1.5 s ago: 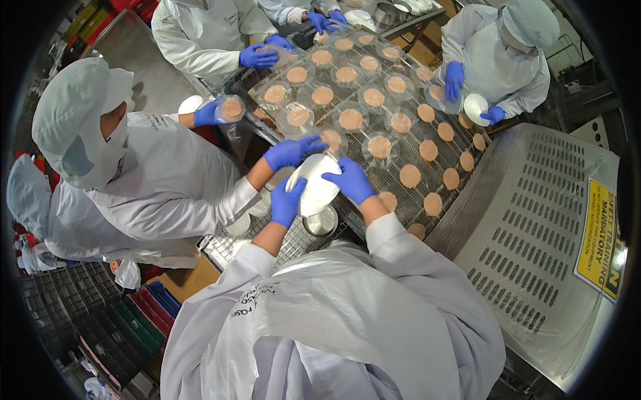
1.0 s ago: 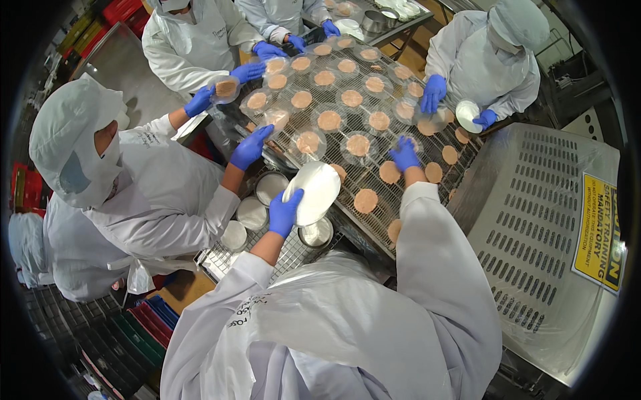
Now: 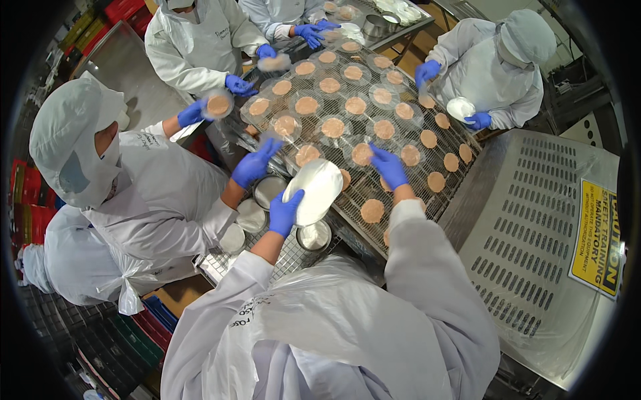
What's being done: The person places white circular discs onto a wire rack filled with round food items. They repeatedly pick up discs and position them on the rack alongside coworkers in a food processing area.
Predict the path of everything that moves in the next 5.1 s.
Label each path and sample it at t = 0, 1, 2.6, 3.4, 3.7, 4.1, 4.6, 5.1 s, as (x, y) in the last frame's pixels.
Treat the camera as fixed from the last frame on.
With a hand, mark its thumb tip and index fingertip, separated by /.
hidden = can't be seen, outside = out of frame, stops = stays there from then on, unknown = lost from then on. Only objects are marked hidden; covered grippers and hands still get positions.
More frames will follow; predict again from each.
stack of white discs: (316, 191) (303, 202) (298, 188) (302, 179) (304, 182) (314, 166) (306, 179) (298, 186)
thin translucent disc: hidden (421, 159) (339, 65) stops
thin translucent disc: hidden hidden hidden (323, 138) (397, 120) (363, 83) stops
thin translucent disc: hidden hidden hidden hidden hidden (326, 136) (399, 131) (321, 118)
left hand: (302, 193)/(298, 188) (294, 201)/(288, 198) (286, 188)/(282, 184) (292, 178)/(289, 174) (294, 180)/(290, 177) (306, 164)/(302, 160) (298, 175)/(293, 172) (290, 179)/(285, 177)
right hand: (371, 160)/(370, 150) (429, 154)/(431, 155) (320, 180)/(320, 164) (353, 154)/(354, 155) (402, 139)/(400, 135) (335, 148)/(337, 143) (396, 147)/(396, 147) (408, 163)/(412, 156)

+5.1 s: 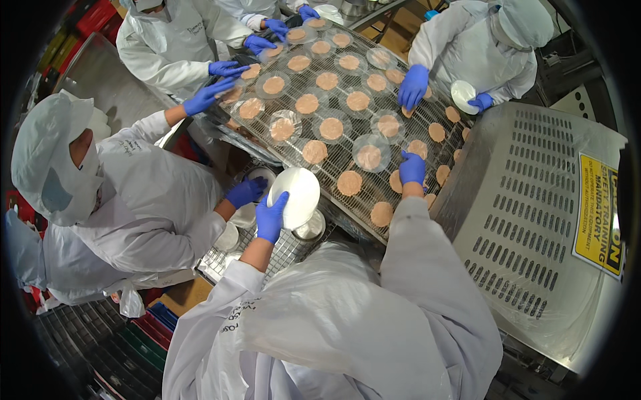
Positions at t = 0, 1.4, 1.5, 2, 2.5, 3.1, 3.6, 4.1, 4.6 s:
stack of white discs: (294, 197) (276, 195) (290, 194) (294, 181) (292, 177) (298, 175) (302, 177) (295, 188) (298, 186)
thin translucent disc: hidden hidden hidden (285, 157) (364, 103) (295, 85) stops
thin translucent disc: hidden hidden hidden hidden hidden hidden (311, 141) (382, 134) (351, 121)
left hand: (285, 192)/(280, 188) (268, 193)/(264, 191) (281, 190)/(276, 186) (283, 182)/(278, 179) (284, 176)/(279, 173) (288, 175)/(284, 173) (293, 177)/(288, 174) (287, 187)/(283, 184) (286, 189)/(283, 185)
right hand: (405, 156)/(408, 149) (332, 185)/(330, 175) (310, 179)/(311, 173) (314, 161)/(317, 160) (368, 124)/(371, 120) (399, 118)/(397, 111) (324, 154)/(326, 151) (383, 149)/(383, 143) (348, 150)/(348, 148)

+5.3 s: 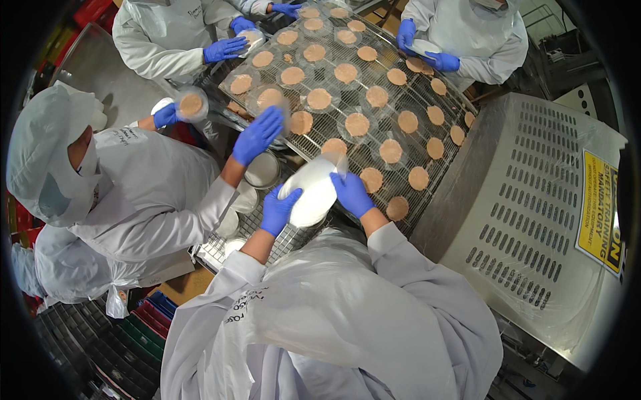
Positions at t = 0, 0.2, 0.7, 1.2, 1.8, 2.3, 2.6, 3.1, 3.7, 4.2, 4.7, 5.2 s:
stack of white discs: (309, 193) (300, 199) (318, 198) (309, 178) (319, 156) (321, 154) (318, 163) (310, 172) (289, 183) (288, 137) (298, 145) (304, 139)
thin translucent disc: (329, 170) (356, 169) (379, 188) (379, 188) hidden hidden hidden hidden hidden hidden hidden hidden
thin translucent disc: hidden hidden hidden hidden hidden (371, 106) (413, 99) (315, 82) stops
left hand: (300, 194)/(297, 187) (290, 201)/(287, 195) (307, 197)/(302, 189) (300, 177)/(296, 173) (307, 166)/(302, 162) (314, 157)/(307, 153) (314, 165)/(307, 161) (304, 174)/(298, 171) (283, 187)/(279, 184) (281, 137)/(277, 139) (293, 146)/(286, 148) (299, 139)/(293, 144)
right hand: (333, 181)/(333, 174) (366, 165)/(362, 156) (350, 198)/(350, 186) (376, 113)/(371, 119) (387, 109)/(387, 96) (385, 110)/(382, 107) (415, 107)/(415, 103) (416, 127)/(416, 120) (360, 117)/(354, 103) (342, 80)/(339, 77) (352, 103)/(348, 105) (369, 63)/(366, 59)

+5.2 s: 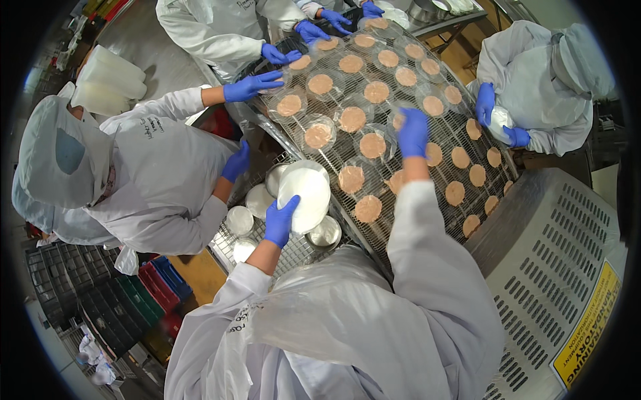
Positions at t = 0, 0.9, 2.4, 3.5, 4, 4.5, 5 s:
stack of white discs: (304, 195) (350, 213) (306, 216) (300, 242) (304, 241) (293, 245) (307, 233)
thin translucent disc: hidden hidden hidden hidden (259, 370) (423, 249) (356, 344)
left hand: (298, 197)/(294, 195) (342, 217)/(337, 209) (294, 220)/(291, 211) (287, 246)/(286, 234) (294, 242)/(293, 231) (284, 248)/(284, 239) (293, 237)/(293, 226)
right hand: (403, 120)/(403, 113) (379, 188)/(380, 180) (331, 193)/(335, 187) (434, 176)/(433, 172) (330, 223)/(335, 214) (427, 197)/(428, 187) (339, 210)/(341, 203)

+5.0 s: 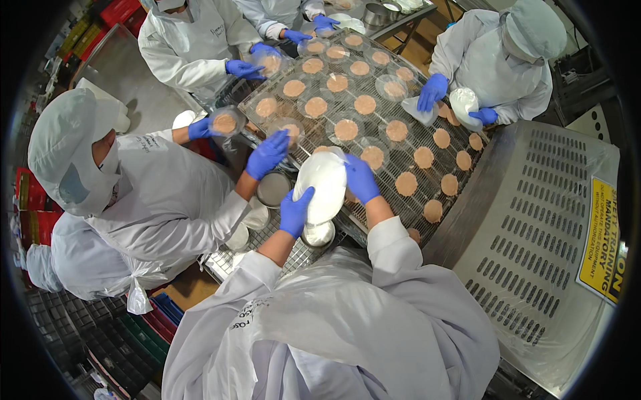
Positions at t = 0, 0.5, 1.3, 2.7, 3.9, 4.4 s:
stack of white discs: (320, 187) (307, 197) (321, 196) (322, 198) (312, 197) (304, 203)
thin translucent disc: hidden hidden (381, 163) (319, 121) stops
left hand: (311, 190)/(308, 187) (298, 200)/(295, 197) (308, 200)/(304, 196) (314, 200)/(311, 195) (304, 202)/(300, 198) (296, 206)/(294, 201)
right hand: (342, 164)/(341, 161) (413, 135)/(414, 132) (395, 154)/(395, 152) (369, 175)/(370, 168) (397, 180)/(395, 170) (373, 159)/(369, 150)

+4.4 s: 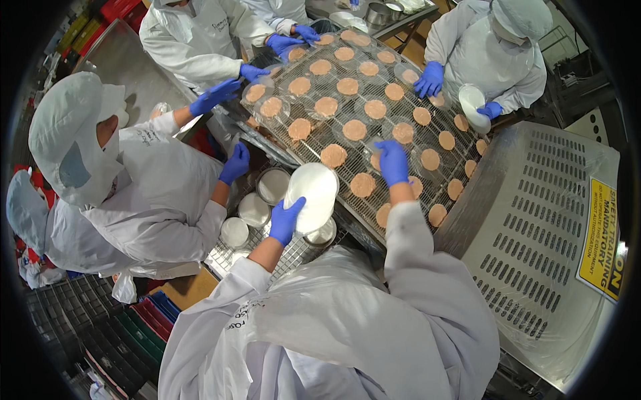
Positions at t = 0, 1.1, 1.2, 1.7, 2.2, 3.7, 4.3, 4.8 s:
stack of white discs: (311, 197) (322, 195) (326, 202) (324, 195) (326, 192) (313, 198) (298, 196) (321, 187)
thin translucent disc: hidden hidden hidden hidden (376, 156) (308, 128) stops
left hand: (304, 200)/(301, 195) (315, 201)/(310, 193) (319, 200)/(314, 193) (318, 199)/(313, 193) (319, 194)/(315, 190) (305, 204)/(302, 199) (290, 200)/(289, 196) (314, 190)/(310, 185)
right hand: (382, 155)/(378, 145) (341, 189)/(342, 188) (359, 170)/(361, 173) (396, 169)/(397, 159) (376, 157)/(373, 160) (399, 182)/(404, 172) (339, 176)/(333, 163) (344, 170)/(346, 170)

